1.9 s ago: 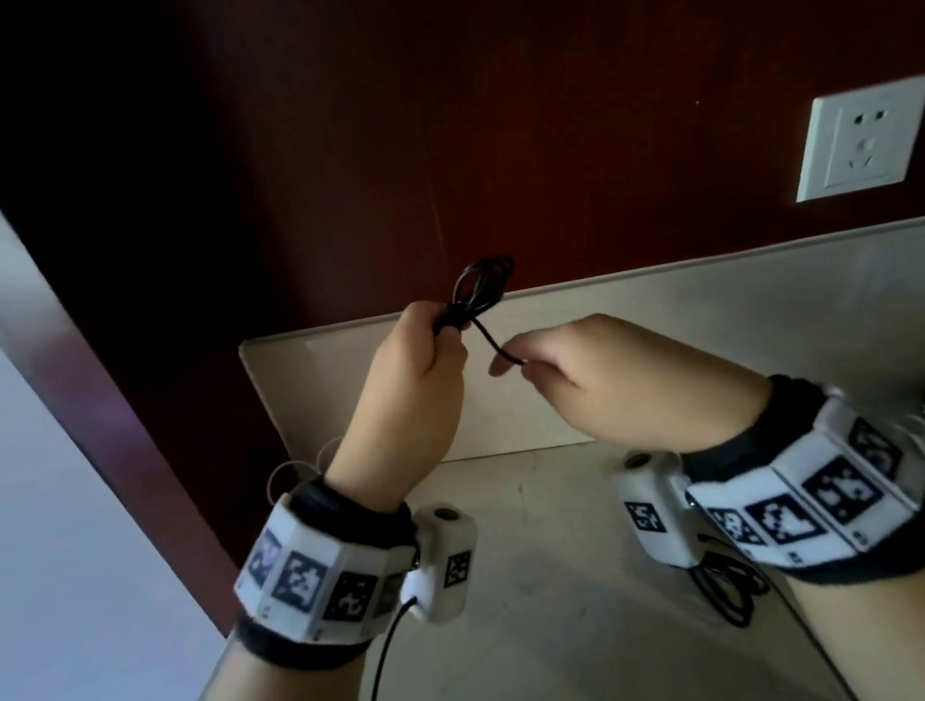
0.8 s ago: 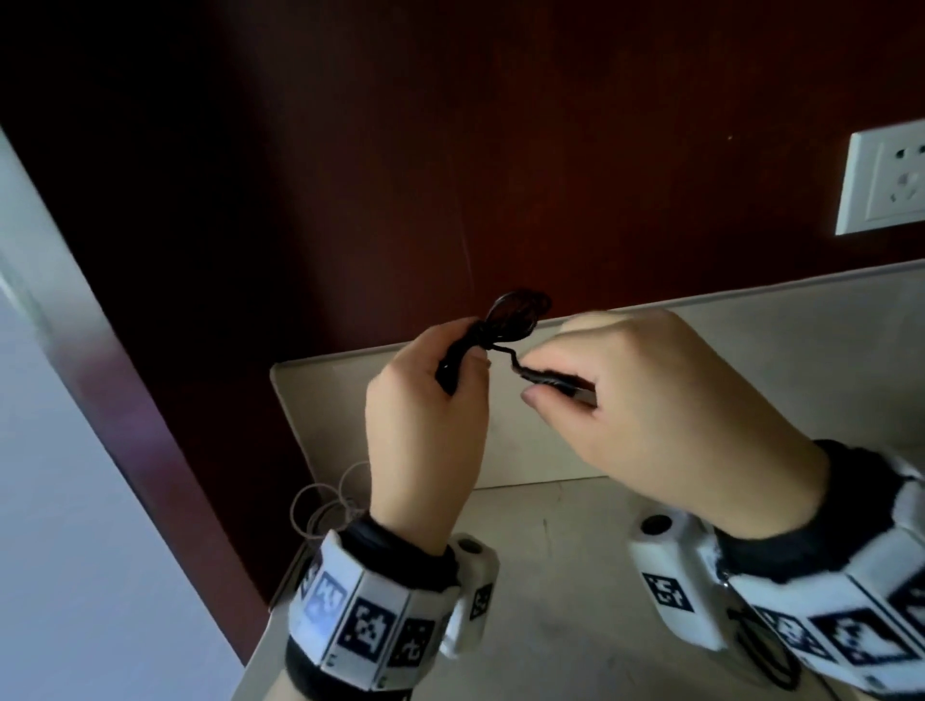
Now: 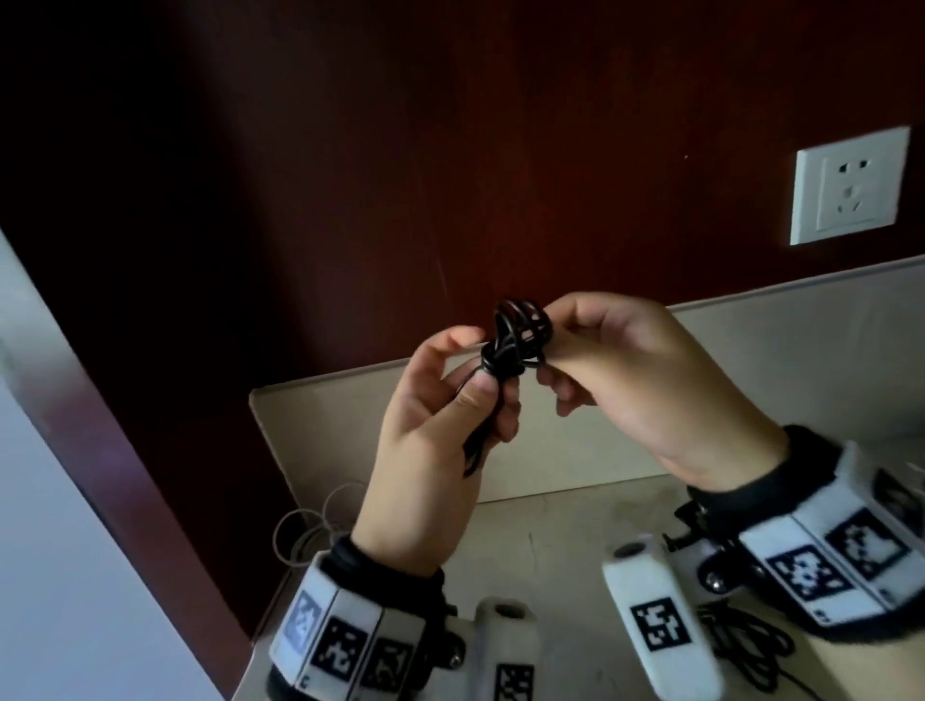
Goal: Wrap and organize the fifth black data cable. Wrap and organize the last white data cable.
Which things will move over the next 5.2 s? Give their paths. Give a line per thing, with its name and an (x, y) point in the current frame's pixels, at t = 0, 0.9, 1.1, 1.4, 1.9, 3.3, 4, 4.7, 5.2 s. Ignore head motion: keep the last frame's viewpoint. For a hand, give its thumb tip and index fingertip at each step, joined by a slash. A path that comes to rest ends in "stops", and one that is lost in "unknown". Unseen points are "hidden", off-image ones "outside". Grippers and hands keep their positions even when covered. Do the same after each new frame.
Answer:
black data cable: (506, 356) (490, 367) (474, 358) (463, 353) (490, 350) (509, 406) (509, 415) (544, 435) (759, 524)
left hand: (500, 380)/(498, 344) (489, 371)/(512, 346) (474, 373)/(493, 358) (472, 359)/(482, 341) (496, 367)/(485, 340) (487, 382)/(494, 355) (478, 393)/(490, 365) (513, 400)/(508, 386) (714, 472)/(725, 464)
right hand: (523, 333)/(520, 353) (509, 346)/(515, 344) (500, 357)/(501, 355) (503, 356)/(481, 332) (504, 358)/(509, 332) (530, 368)/(507, 360) (522, 375)/(483, 347) (532, 378)/(525, 350) (735, 458)/(734, 448)

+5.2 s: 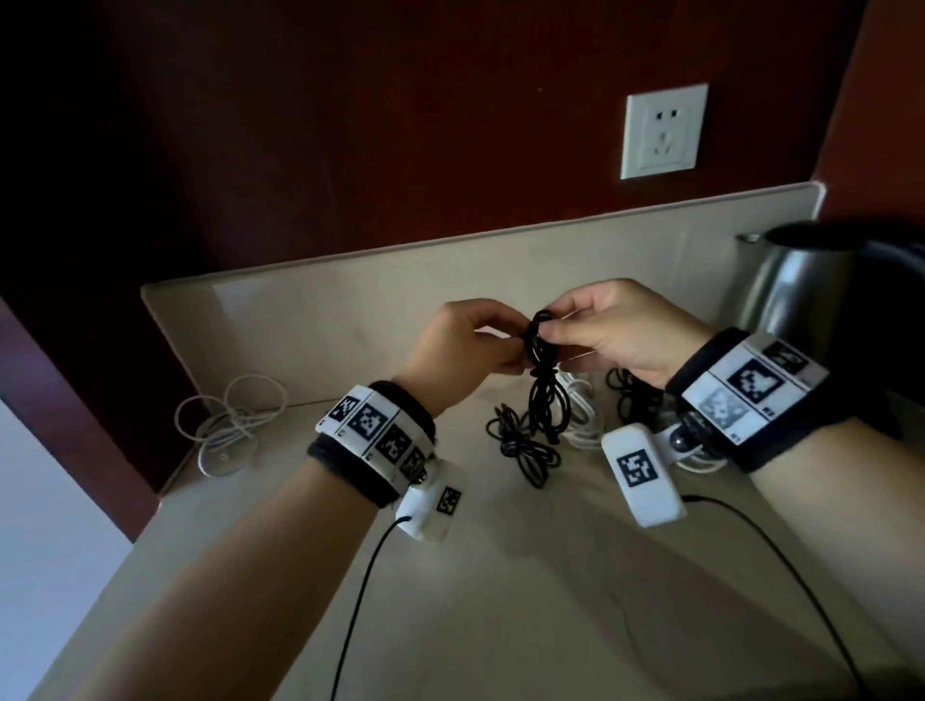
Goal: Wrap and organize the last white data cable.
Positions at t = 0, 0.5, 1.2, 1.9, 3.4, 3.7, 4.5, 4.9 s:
black data cable: (543, 379) (514, 421) hidden hidden hidden hidden hidden hidden
white data cable: (228, 422) (228, 422) (246, 432) (311, 388) (380, 288) (376, 291) (383, 307) (364, 308)
left hand: (520, 345)/(527, 337) (467, 364)/(474, 358) (189, 390)/(204, 383) (257, 437)/(263, 373) (333, 227)/(343, 265) (320, 279)/(318, 271) (299, 309)/(319, 264) (283, 281)/(307, 281)
right hand: (533, 333)/(535, 327) (508, 358)/(514, 355) (247, 433)/(262, 421) (277, 399)/(286, 397) (335, 262)/(313, 282) (346, 262)/(349, 280) (350, 248)/(381, 294) (314, 231)/(321, 277)

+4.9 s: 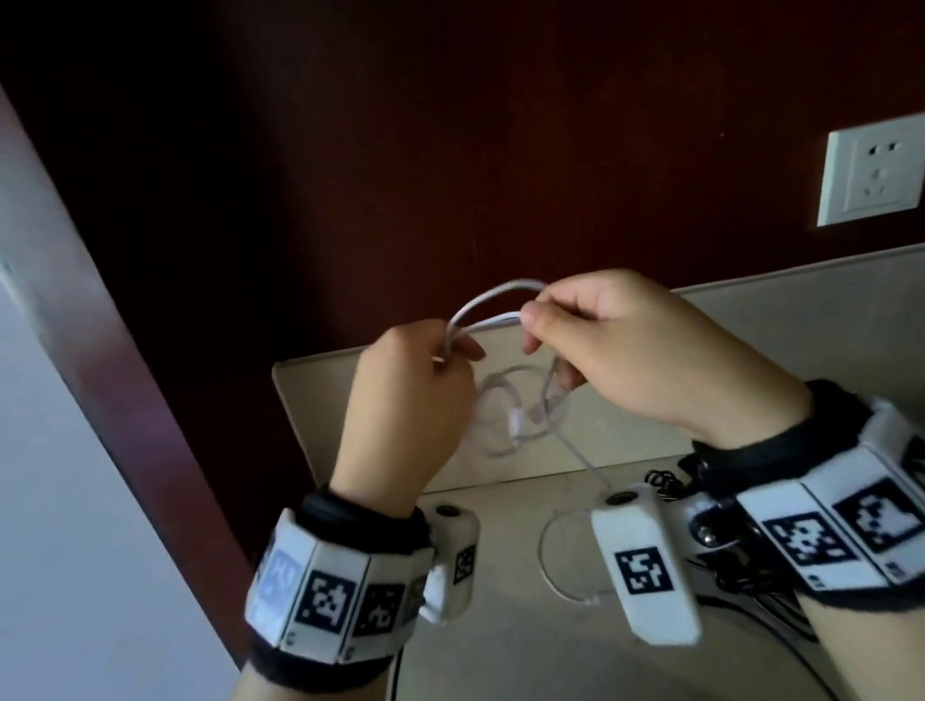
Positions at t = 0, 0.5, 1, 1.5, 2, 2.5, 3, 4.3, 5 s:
white data cable: (513, 383) (464, 403) (498, 401) (465, 364) (471, 378) (476, 368) (461, 374) (472, 427) (541, 415)
left hand: (452, 357)/(481, 357) (449, 374)/(454, 367) (473, 358)/(477, 366) (401, 341)/(404, 346) (432, 345)/(416, 348) (436, 317)/(444, 321) (405, 322)/(412, 353) (445, 322)/(473, 307) (392, 353)/(404, 383)
right hand: (518, 299)/(525, 354) (561, 308)/(558, 344) (508, 346)/(514, 339) (619, 284)/(605, 313) (519, 336)/(499, 282) (488, 353)/(494, 359) (547, 323)/(548, 342) (475, 423)/(505, 404) (615, 321)/(620, 357)

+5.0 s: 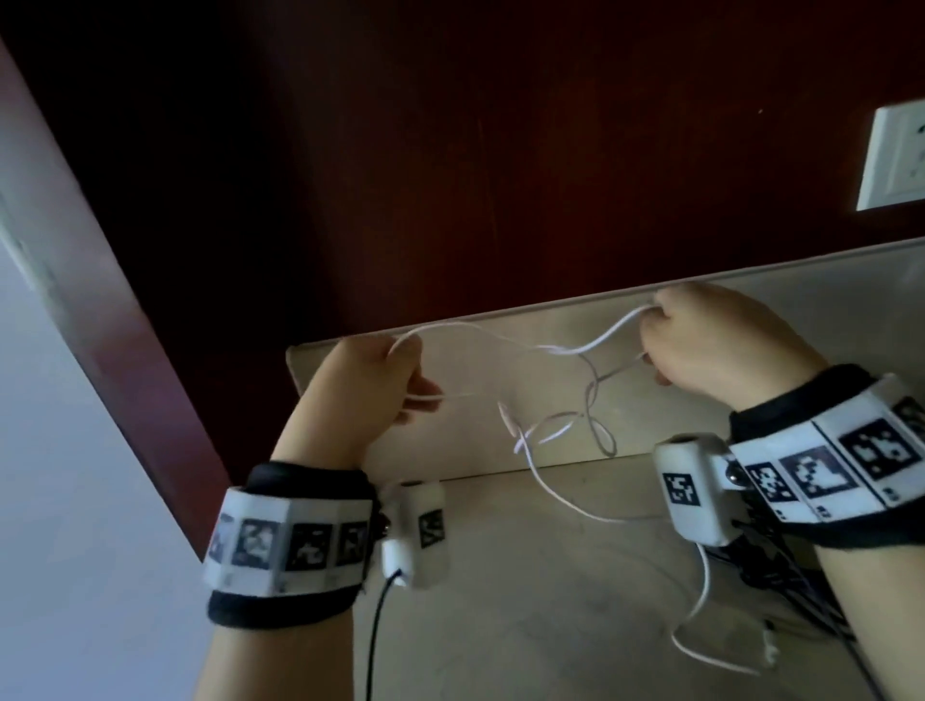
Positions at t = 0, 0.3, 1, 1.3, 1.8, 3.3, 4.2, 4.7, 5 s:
white data cable: (564, 405) (532, 442) (569, 450) (579, 481) (558, 463) (581, 473) (561, 487) (575, 465) (571, 471)
left hand: (410, 339)/(423, 370) (459, 316)/(481, 346) (471, 330)/(421, 387) (423, 315)/(423, 353) (474, 363)/(470, 289) (476, 344)/(494, 320) (511, 359)/(520, 342) (524, 375)/(511, 368) (450, 323)/(474, 344)
right hand: (643, 308)/(647, 346) (560, 436)/(515, 357) (561, 304)/(586, 312) (550, 320)/(555, 339) (544, 312)/(532, 347) (539, 365)/(554, 392) (469, 421)/(488, 432) (542, 312)/(529, 331) (530, 352)/(554, 430)

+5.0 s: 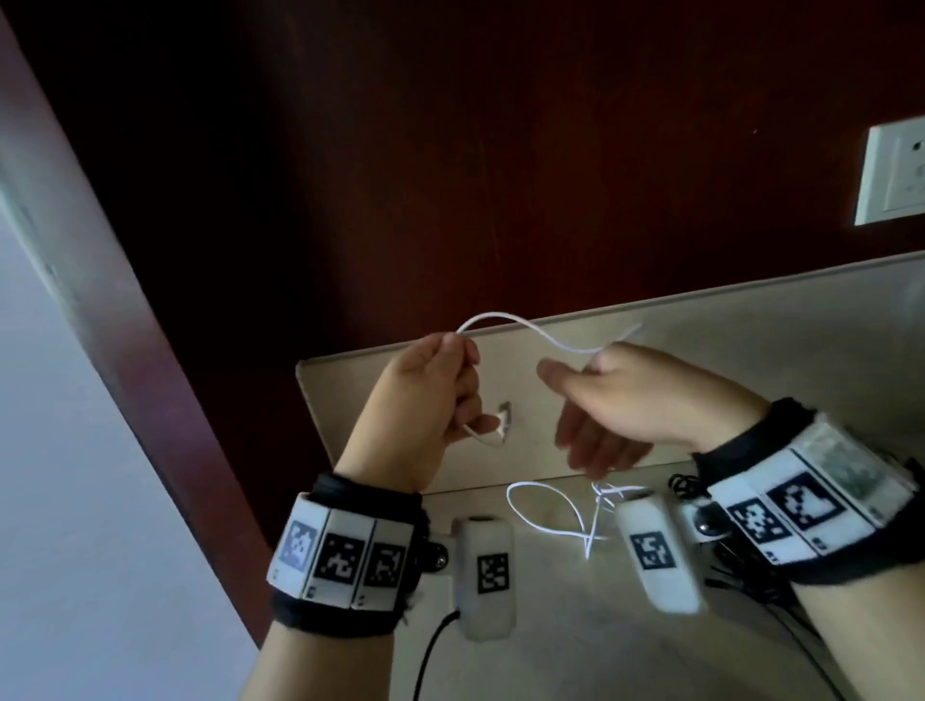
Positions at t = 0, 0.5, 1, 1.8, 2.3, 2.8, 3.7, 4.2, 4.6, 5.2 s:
white data cable: (571, 484) (554, 512) (554, 498) (477, 433) (497, 400) (547, 453) (424, 353) (475, 346) (506, 334) (502, 400)
left hand: (453, 339)/(476, 360) (468, 330)/(491, 361) (377, 288)/(423, 256) (416, 324)/(465, 329) (485, 350)/(509, 393) (487, 374)/(462, 406) (323, 316)/(318, 355) (423, 290)/(447, 351) (482, 314)/(489, 375) (483, 336)/(496, 405)
right hand: (530, 368)/(554, 444) (516, 344)/(505, 372) (550, 334)/(541, 372) (520, 411)/(505, 424) (472, 421)/(503, 397) (510, 369)/(525, 393) (531, 377)/(539, 420) (524, 417)/(497, 427) (472, 406)/(497, 418) (490, 383)/(516, 418)

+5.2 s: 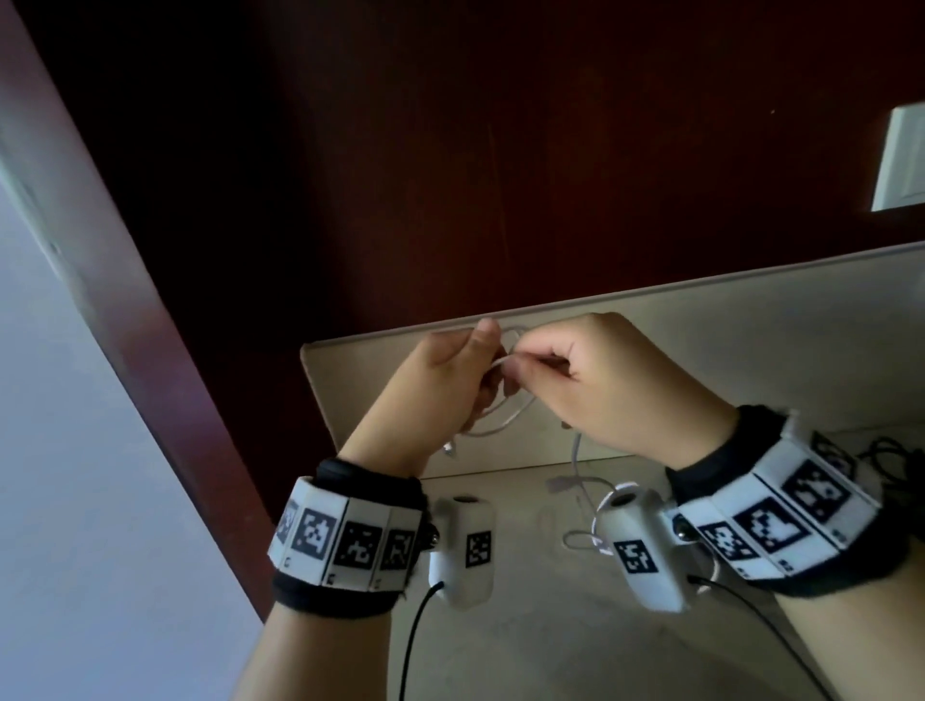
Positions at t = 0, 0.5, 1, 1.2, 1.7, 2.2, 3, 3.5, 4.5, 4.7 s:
white data cable: (509, 383) (431, 328) (480, 334) (494, 339) (486, 342) (469, 341) (494, 345) (379, 337) (452, 353) (422, 343)
left hand: (490, 318)/(503, 388) (364, 284)/(363, 336) (408, 285)/(406, 343) (434, 279)/(433, 343) (489, 389)/(543, 313) (465, 366)/(511, 283) (506, 393)/(550, 313) (371, 334)/(385, 276) (473, 389)/(477, 307) (437, 374)/(432, 298)
right hand: (497, 366)/(523, 401) (546, 328)/(538, 368) (525, 350)/(518, 384) (509, 340)/(499, 374) (508, 330)/(491, 355) (527, 319)/(549, 391) (509, 333)/(504, 389) (522, 373)/(534, 419) (524, 401)/(499, 358) (510, 406)/(525, 362)

